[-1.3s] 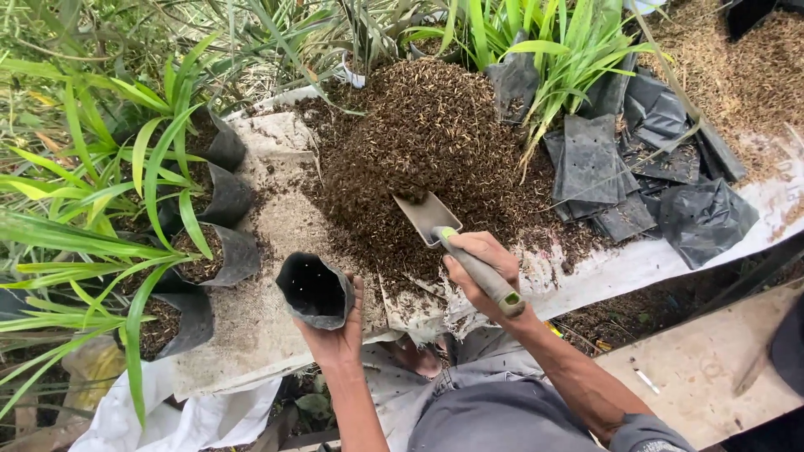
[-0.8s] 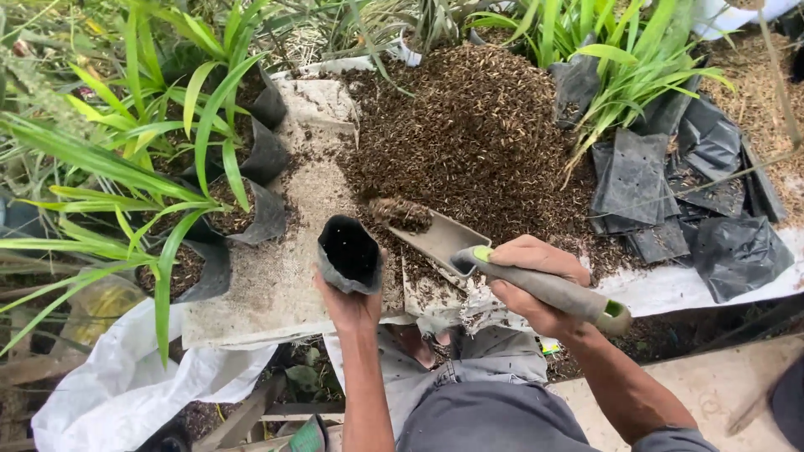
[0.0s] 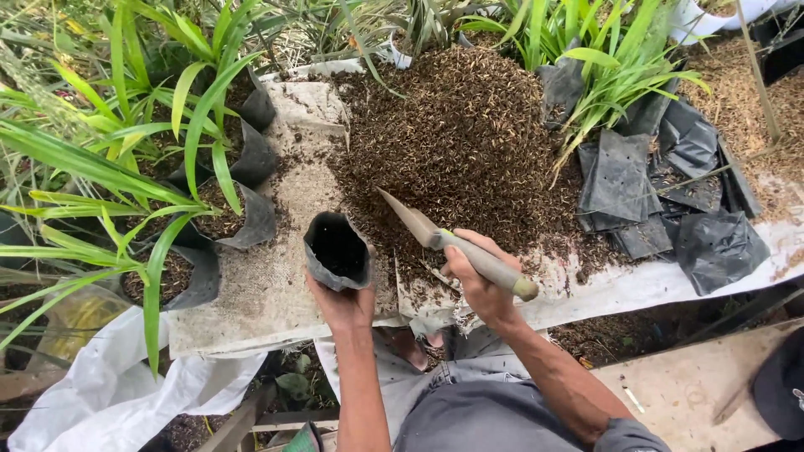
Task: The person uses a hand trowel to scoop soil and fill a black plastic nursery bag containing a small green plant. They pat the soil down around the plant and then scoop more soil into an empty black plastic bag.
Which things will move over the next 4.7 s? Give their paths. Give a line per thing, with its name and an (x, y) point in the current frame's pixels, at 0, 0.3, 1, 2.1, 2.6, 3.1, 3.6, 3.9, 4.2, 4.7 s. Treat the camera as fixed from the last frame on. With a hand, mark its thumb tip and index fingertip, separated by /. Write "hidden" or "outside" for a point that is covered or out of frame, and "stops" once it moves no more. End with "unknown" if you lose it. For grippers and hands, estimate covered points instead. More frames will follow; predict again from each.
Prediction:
hand trowel with grey and green handle: (452, 244) (488, 236) (464, 210) (472, 238) (448, 269) (469, 242) (399, 224) (373, 201) (366, 209) (363, 193)
open black plastic nursery bag: (337, 251) (328, 237) (340, 202) (325, 209) (324, 211) (334, 209) (336, 211) (332, 214) (331, 209) (333, 229)
left hand: (300, 261)/(326, 237) (303, 251)/(327, 230) (297, 207)/(326, 193) (296, 225)/(328, 200) (301, 220)/(332, 197) (296, 221)/(327, 198) (290, 213)/(324, 194) (292, 221)/(332, 197) (295, 220)/(328, 201) (292, 222)/(325, 201)
right hand: (448, 250)/(452, 233) (480, 244)/(485, 227) (461, 223)/(461, 201) (478, 248)/(476, 232) (439, 287)/(448, 270) (465, 256)/(473, 242) (396, 235)/(388, 229) (356, 207)/(353, 202) stops

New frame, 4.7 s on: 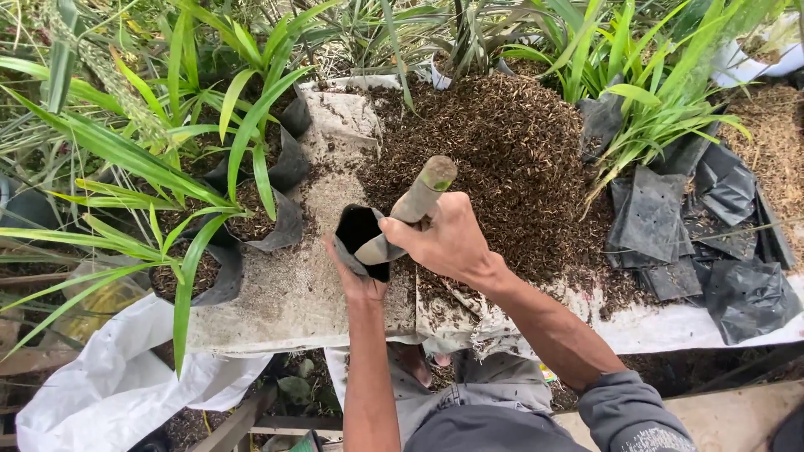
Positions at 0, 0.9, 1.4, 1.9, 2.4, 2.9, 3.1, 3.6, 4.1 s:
hand trowel with grey and green handle: (404, 213) (498, 259) (501, 271) (497, 264) (457, 263) (379, 202) (397, 206) (465, 201) (360, 233)
open black plastic nursery bag: (362, 242) (355, 235) (352, 235) (354, 233) (359, 239) (360, 244) (361, 241) (352, 260) (349, 267)
left hand: (323, 232)/(357, 214) (320, 239)/(353, 217) (320, 243)/(350, 220) (320, 243)/(350, 219) (318, 239)/(351, 217) (318, 243)/(353, 219) (320, 248)/(353, 222) (324, 261)/(351, 236) (311, 278)/(322, 267)
right hand: (392, 224)/(393, 223) (502, 267)/(496, 260) (499, 279)/(503, 271) (489, 277)/(501, 270) (454, 271)/(455, 261) (372, 212)/(388, 218) (387, 213)/(394, 215) (430, 215)/(430, 216) (388, 261)/(384, 234)

